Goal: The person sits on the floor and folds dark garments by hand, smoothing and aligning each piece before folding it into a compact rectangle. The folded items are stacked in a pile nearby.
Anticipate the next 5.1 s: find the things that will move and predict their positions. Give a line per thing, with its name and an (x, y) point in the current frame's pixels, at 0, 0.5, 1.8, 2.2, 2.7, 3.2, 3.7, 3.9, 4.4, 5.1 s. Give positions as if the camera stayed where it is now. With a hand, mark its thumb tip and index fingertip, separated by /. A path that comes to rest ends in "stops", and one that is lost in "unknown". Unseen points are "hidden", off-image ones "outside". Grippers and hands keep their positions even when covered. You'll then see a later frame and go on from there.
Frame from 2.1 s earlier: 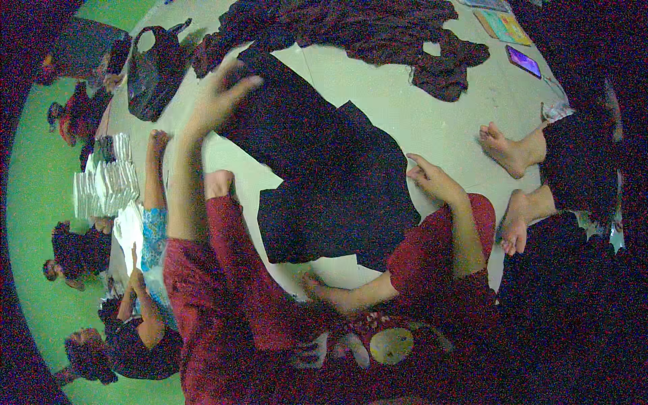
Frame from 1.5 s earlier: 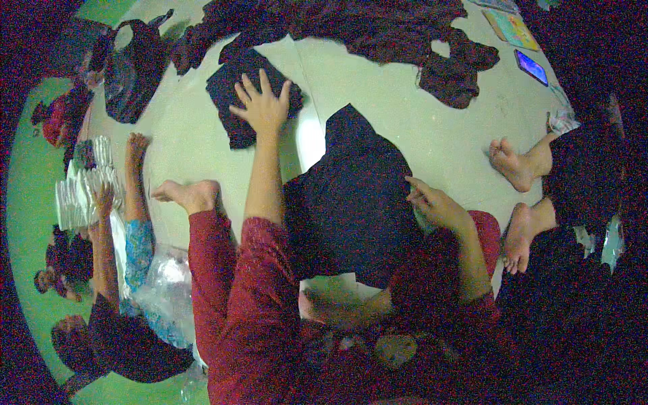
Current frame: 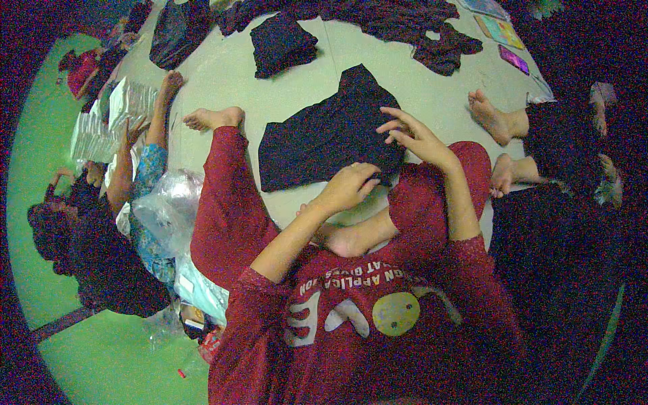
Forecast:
black shorts: (334, 137) (334, 132) (325, 129) (298, 86) (357, 137) (332, 101) (332, 24) (352, 67) (356, 140) (358, 143)
left hand: (372, 178)/(370, 167) (362, 154)/(360, 147) (171, 136)/(174, 123) (169, 65)/(172, 56) (228, 132)/(235, 127) (143, 109)/(149, 99) (160, 62)/(164, 53) (234, 128)/(234, 117) (297, 193)/(294, 186) (295, 136)/(290, 133)
right hand: (391, 138)/(380, 112) (373, 156)/(366, 129) (501, 36)/outside (447, 7)/outside (462, 87)/(450, 75) (537, 48)/outside (508, 42)/outside (482, 98)/(463, 56) (431, 179)/(412, 165) (426, 187)/(413, 174)

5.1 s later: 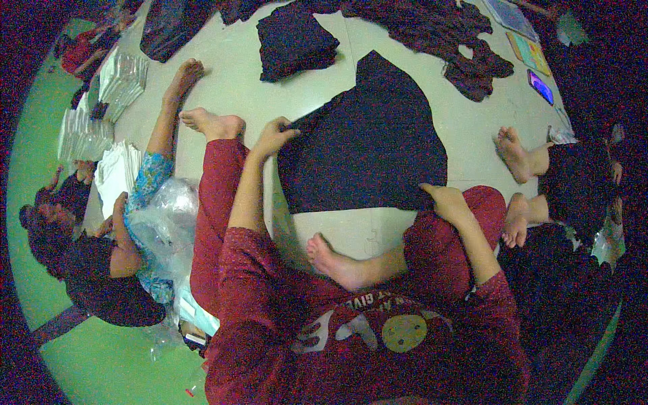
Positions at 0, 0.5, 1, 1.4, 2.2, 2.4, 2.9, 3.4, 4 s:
black shorts: (367, 147) (361, 141) (356, 141) (356, 134) (346, 137) (352, 138) (360, 138) (356, 141) (357, 146)
left hand: (296, 134)/(291, 130) (318, 157)/(300, 136) (294, 214)/(293, 206) (282, 188)/(278, 183) (266, 177)/(258, 171) (313, 173)/(309, 160) (397, 182)/(396, 158) (332, 94)/(321, 87) (390, 151)/(396, 132)
right hand: (436, 200)/(424, 185) (433, 193)/(420, 178) (424, 195)/(410, 180) (431, 153)/(412, 133) (416, 156)/(404, 135) (417, 148)/(405, 128) (428, 131)/(418, 108) (395, 162)/(380, 147) (442, 119)/(434, 96)

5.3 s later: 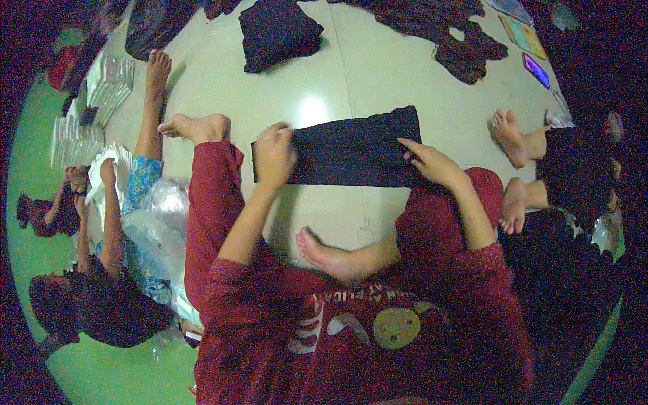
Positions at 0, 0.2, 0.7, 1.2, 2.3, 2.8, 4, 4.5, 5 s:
black shorts: (342, 152) (335, 151) (341, 150) (355, 148) (427, 132) (411, 135) (319, 139) outside (275, 26)
left hand: (292, 145)/(296, 131) (401, 144)/(399, 118) (292, 140)/(270, 128) (274, 140)/(259, 147) (550, 273)/(569, 252) (468, 143)/(468, 113) (308, 144)/(299, 138) outside (251, 48)/(241, 44)
right hand: (415, 164)/(400, 141) (421, 166)/(409, 141) (398, 153)/(383, 136) (418, 130)/(408, 107) (410, 116)/(427, 78) (413, 114)/(437, 76) (412, 125)/(408, 95) (404, 132)/(399, 101) (403, 138)/(397, 109)

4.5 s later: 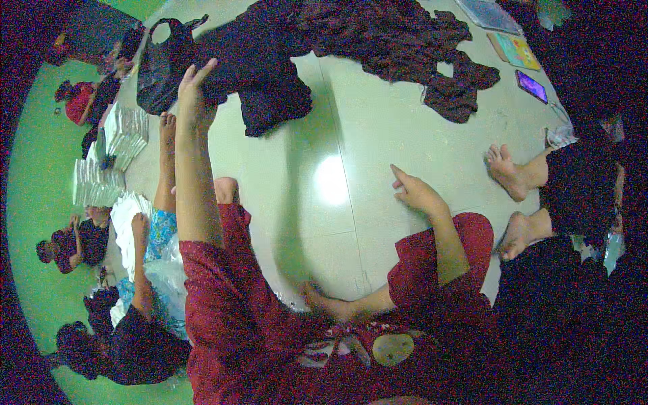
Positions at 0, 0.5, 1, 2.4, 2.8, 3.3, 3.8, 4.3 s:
black shorts: (243, 61) (272, 86) (279, 88) (313, 203) (315, 204) (283, 122) hidden hidden
stack of folded black garments: (276, 106) (276, 106) (281, 96) (312, 216) (312, 218) (284, 134) (286, 129) (286, 129)
left hand: (213, 63)/(214, 62) (248, 114)/(239, 108) (267, 60)/(237, 58) (282, 177)/(281, 173) (323, 209)/(292, 188) (316, 142)/(292, 121) (269, 165)/(249, 160) (473, 240)/(477, 232)
right hand: (397, 199)/(393, 166) (395, 206)/(390, 174) (392, 209)/(386, 181) (385, 204)/(379, 184) (383, 207)/(375, 187) (378, 208)/(369, 187) (382, 205)/(369, 187) (366, 240)/(360, 229)

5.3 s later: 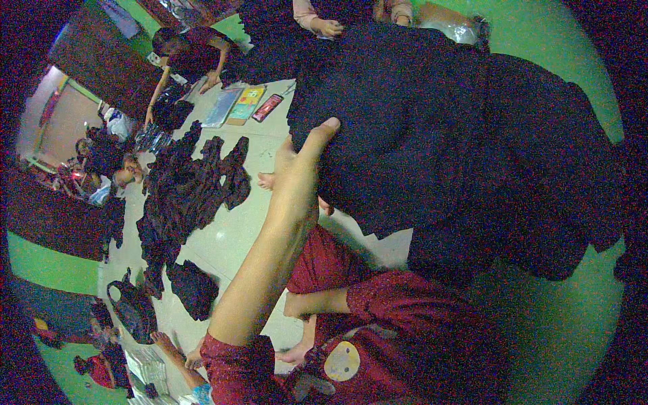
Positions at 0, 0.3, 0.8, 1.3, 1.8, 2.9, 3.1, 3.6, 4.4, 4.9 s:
bundle of black shorts: (390, 122) (387, 113) (395, 105) (390, 82) (365, 29) (241, 306) (246, 316) (245, 319) (261, 312) (261, 312)
left hand: (332, 123)/(327, 128) (324, 118)/(325, 116) (339, 104)/(334, 109) (334, 50)/(339, 54) outside (199, 335)/(200, 333) (239, 331)/(228, 330) (274, 310)/(245, 300) (268, 305)/(257, 298) (280, 308)/(266, 295)
right hand: (297, 318)/(296, 319) (294, 320)/(295, 320) (293, 316)/(294, 318) (293, 319)/(292, 320) (296, 320)/(291, 320) (311, 318)/(298, 313) (319, 323)/(307, 321) (314, 323)/(306, 323) (271, 279)/(254, 273) (278, 305)/(250, 291)

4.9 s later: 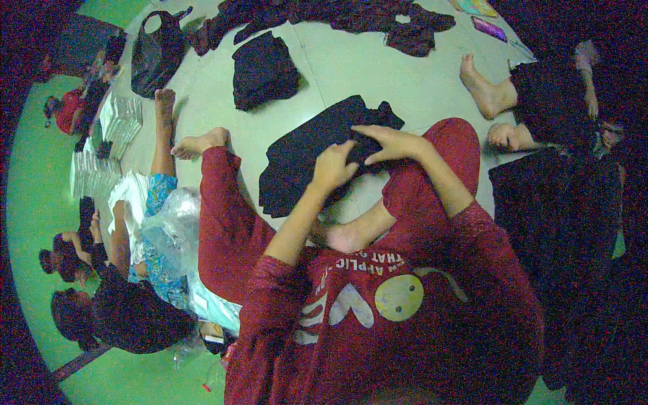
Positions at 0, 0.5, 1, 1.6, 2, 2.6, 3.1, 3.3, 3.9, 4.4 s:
bundle of black shorts: (321, 150) (324, 151) (322, 147) (337, 143) (333, 135) (325, 140) (332, 139) (330, 140) (261, 58) (319, 135)
left hand: (354, 166)/(353, 141) (348, 185)/(337, 154) (279, 150)/(281, 141) (359, 184)/(348, 163) (329, 165)/(319, 153) (281, 121)/(281, 123) (301, 137)/(286, 123) (288, 152)/(278, 131) (127, 118)/(121, 84) (293, 30)/(303, 18)
right hand: (367, 164)/(351, 124) (375, 144)/(353, 133) (383, 125)/(354, 111) (390, 120)/(365, 103) (391, 120)/(366, 101) (372, 134)/(364, 103) (376, 136)/(363, 105) (377, 134)/(359, 107) outside (412, 150)/(392, 110)

